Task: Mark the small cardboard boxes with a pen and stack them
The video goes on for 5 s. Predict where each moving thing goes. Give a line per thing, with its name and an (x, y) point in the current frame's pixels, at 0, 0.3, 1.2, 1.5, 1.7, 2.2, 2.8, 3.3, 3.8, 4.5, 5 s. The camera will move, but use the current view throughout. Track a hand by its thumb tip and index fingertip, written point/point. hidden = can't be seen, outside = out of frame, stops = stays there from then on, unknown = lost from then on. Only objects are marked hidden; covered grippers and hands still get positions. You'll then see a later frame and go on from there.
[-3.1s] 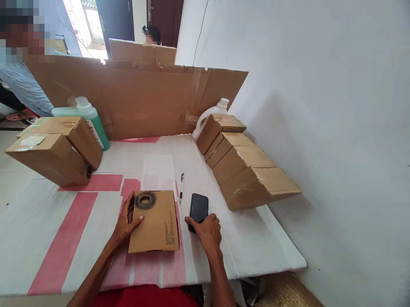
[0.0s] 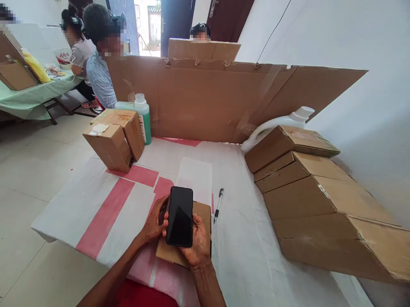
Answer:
black smartphone: (180, 217) (180, 215) (186, 218) (241, 234) (243, 244) (233, 243) (232, 239) (231, 239) (234, 242) stops
flat cardboard box with small black text: (184, 238) (185, 237) (182, 235) (184, 232) (184, 232) (185, 231) (186, 232) (186, 232) (185, 230) (196, 213) outside
left hand: (170, 223)/(169, 196) (171, 220)/(170, 196) (173, 218)/(171, 195) (173, 217)/(168, 194) (173, 217)/(169, 194) (160, 222)/(159, 200) (164, 228)/(163, 206) (164, 228)/(163, 207) (159, 226)/(162, 213) (172, 232)/(169, 209) outside/(329, 294)
right hand: (189, 212)/(175, 208) (189, 211)/(176, 207) (197, 216)/(183, 210) (254, 230)/(230, 221) (251, 233)/(235, 236) (253, 242)/(244, 251) (222, 236)/(242, 243) (224, 234)/(240, 241) (214, 265)/(210, 243) (216, 232)/(213, 214) outside

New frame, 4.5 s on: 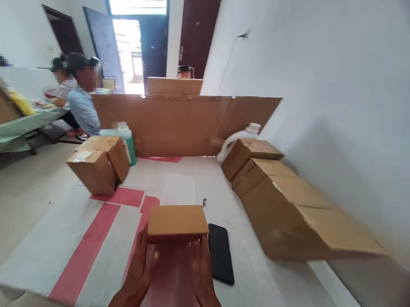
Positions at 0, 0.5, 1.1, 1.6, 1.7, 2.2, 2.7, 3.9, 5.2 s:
flat cardboard box with small black text: (177, 223) outside (359, 283) hidden hidden hidden hidden (327, 277) (327, 277)
narrow cardboard box with white label: (92, 172) (92, 172) (92, 172) (92, 172) (92, 172) (92, 172) (136, 206) (164, 218) (166, 255)
left hand: (156, 248)/(153, 225) outside/(300, 283) outside/(294, 262) outside/(263, 258) (224, 284)/(209, 231) (74, 179)/(99, 175) (133, 246)/(132, 225) (153, 233)/(151, 202) (150, 255)/(139, 281)
right hand: (197, 239)/(195, 224) outside outside/(360, 281) unknown

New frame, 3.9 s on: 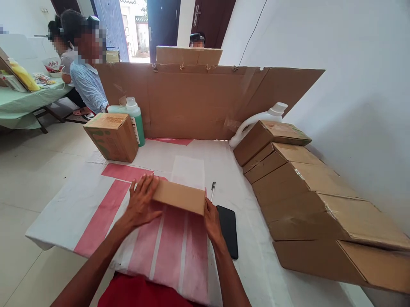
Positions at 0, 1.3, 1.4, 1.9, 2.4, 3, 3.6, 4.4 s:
black and clear pen: (212, 192) (212, 192) (212, 192) (214, 189) (223, 186) (202, 198) (208, 187) (203, 196)
narrow cardboard box with white label: (179, 197) (177, 232) (176, 246) (171, 249) (170, 249) (169, 250) (170, 244) (171, 245)
left hand: (164, 211)/(162, 182) (161, 229)/(151, 249) (162, 235)/(149, 251) (178, 196)/(181, 194) (178, 201)/(180, 196) (179, 213)/(179, 194) (179, 210)/(178, 193) (179, 208)/(178, 194)
right hand: (201, 198)/(196, 195) (199, 199)/(194, 195) (195, 201)/(189, 198) (206, 194)/(203, 197) (212, 184)/(212, 191) (192, 194)/(193, 201) (202, 183)/(204, 186) (214, 228)/(225, 228)

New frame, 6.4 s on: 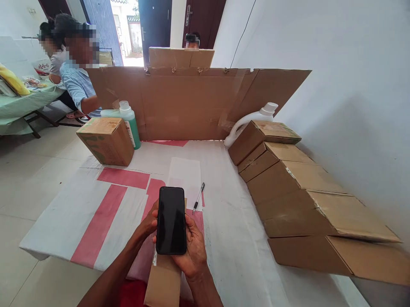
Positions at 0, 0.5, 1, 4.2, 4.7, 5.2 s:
black smartphone: (172, 220) (171, 222) (180, 222) (214, 213) stops
narrow cardboard box with white label: hidden hidden (166, 270) outside hidden hidden
right hand: (180, 213)/(167, 210) (180, 214)/(167, 211) (190, 213)/(173, 208) unknown

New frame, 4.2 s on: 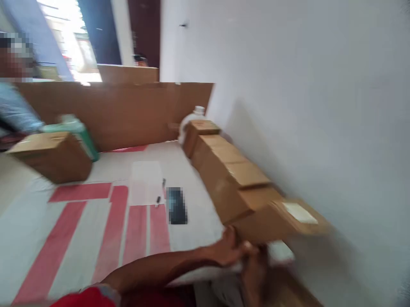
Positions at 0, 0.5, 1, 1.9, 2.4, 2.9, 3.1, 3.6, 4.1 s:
cardboard box with green coconut print: (53, 157) (53, 157) (62, 164) (111, 201) (102, 196) (98, 204) (112, 211) (90, 209) (89, 211)
left hand: (260, 250)/(244, 227) (87, 178)/(77, 176) (48, 180)/(59, 175) (88, 216)/(97, 207) (70, 220)/(85, 211) (70, 226)/(93, 218) (62, 225)/(85, 220) (55, 243)/(73, 228) (44, 233)/(56, 218)

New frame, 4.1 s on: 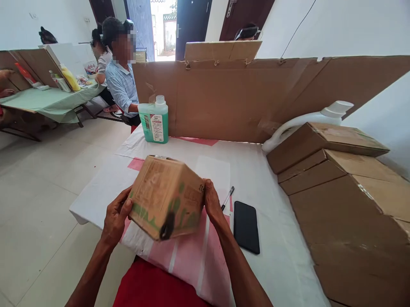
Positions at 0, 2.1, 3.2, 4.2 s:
cardboard box with green coconut print: (167, 198) (196, 246) (191, 248) (198, 248)
left hand: (131, 200)/(136, 187) (183, 193)/(187, 194) (189, 207)/(190, 195) (188, 204)/(188, 196)

